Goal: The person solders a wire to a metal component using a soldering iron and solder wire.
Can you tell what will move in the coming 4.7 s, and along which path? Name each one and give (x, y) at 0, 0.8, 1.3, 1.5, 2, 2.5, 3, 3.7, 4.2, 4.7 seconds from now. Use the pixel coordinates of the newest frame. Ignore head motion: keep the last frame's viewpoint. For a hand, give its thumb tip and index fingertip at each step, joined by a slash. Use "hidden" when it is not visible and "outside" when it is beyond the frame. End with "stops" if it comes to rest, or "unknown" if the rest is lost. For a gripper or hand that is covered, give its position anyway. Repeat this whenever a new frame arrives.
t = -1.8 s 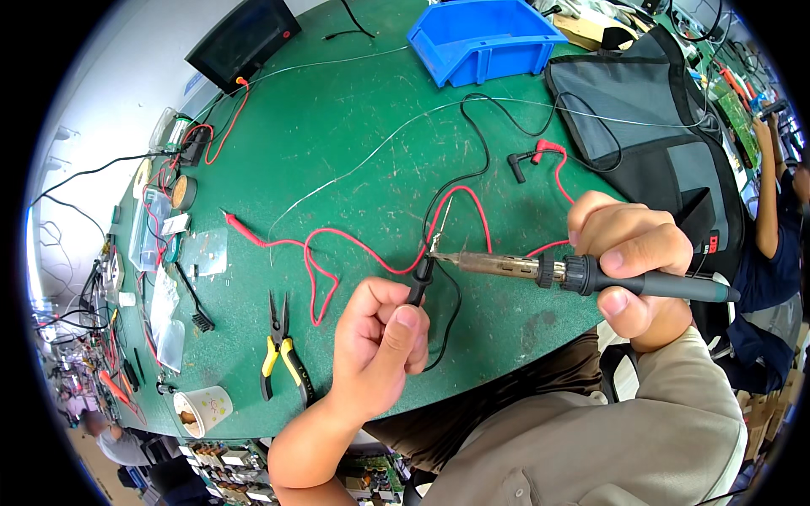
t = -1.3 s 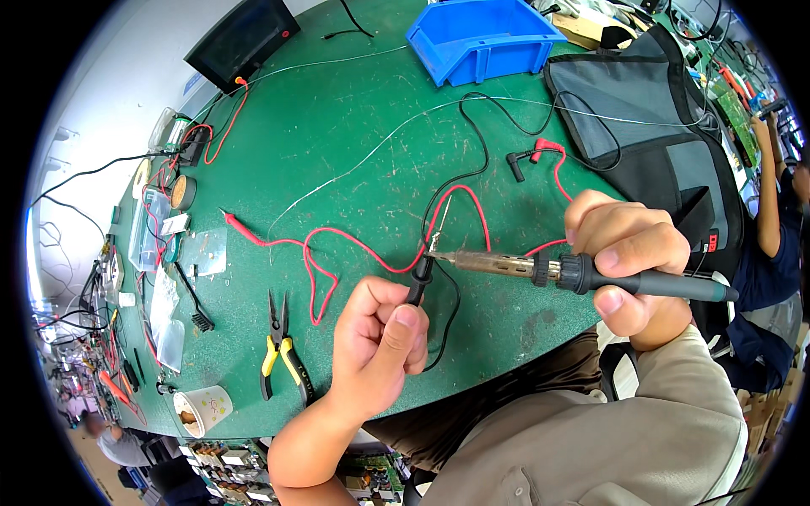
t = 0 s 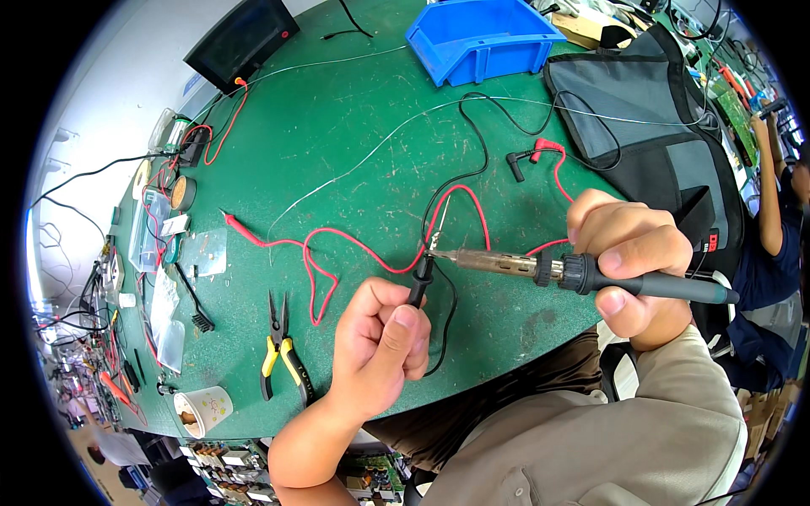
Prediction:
grey-handled soldering iron: (577, 273) (587, 261) (582, 270) (581, 271) (576, 276) (573, 276) (583, 264) (598, 259) (593, 262) (590, 269)
right hand: (596, 297)/(611, 263) (604, 284)/(620, 252) (601, 293)/(613, 261) (598, 292)/(611, 261) (593, 300)/(607, 266) (591, 301)/(605, 267) (601, 288)/(614, 256) (614, 284)/(633, 250) (609, 287)/(628, 251) (604, 294)/(621, 257)

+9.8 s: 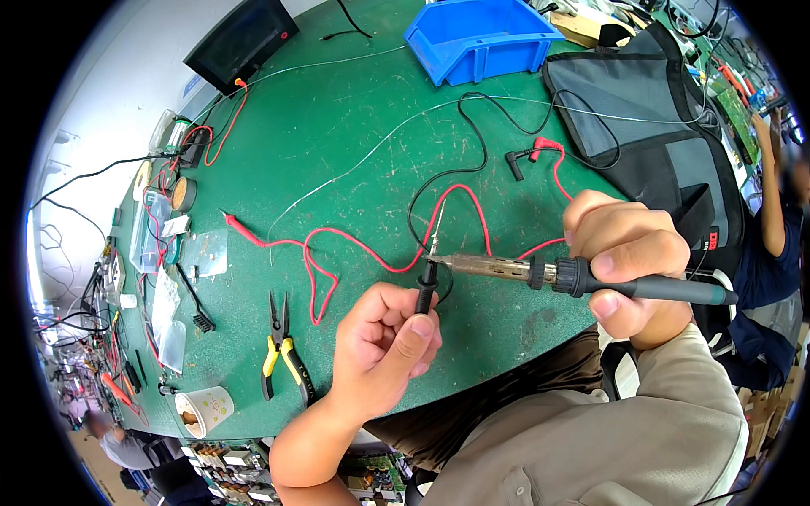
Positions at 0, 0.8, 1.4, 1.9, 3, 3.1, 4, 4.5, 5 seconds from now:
grey-handled soldering iron: (571, 276) (574, 273) (571, 277) (573, 275) (585, 266) (585, 265) (589, 267) (591, 268) (597, 261)
right hand: (591, 298)/(604, 267) (594, 297)/(607, 267) (594, 312)/(609, 272) (591, 298)/(604, 269) (603, 290)/(617, 258) (603, 289)/(618, 257) (605, 290)/(622, 258) (604, 291)/(621, 259) (615, 287)/(633, 251)

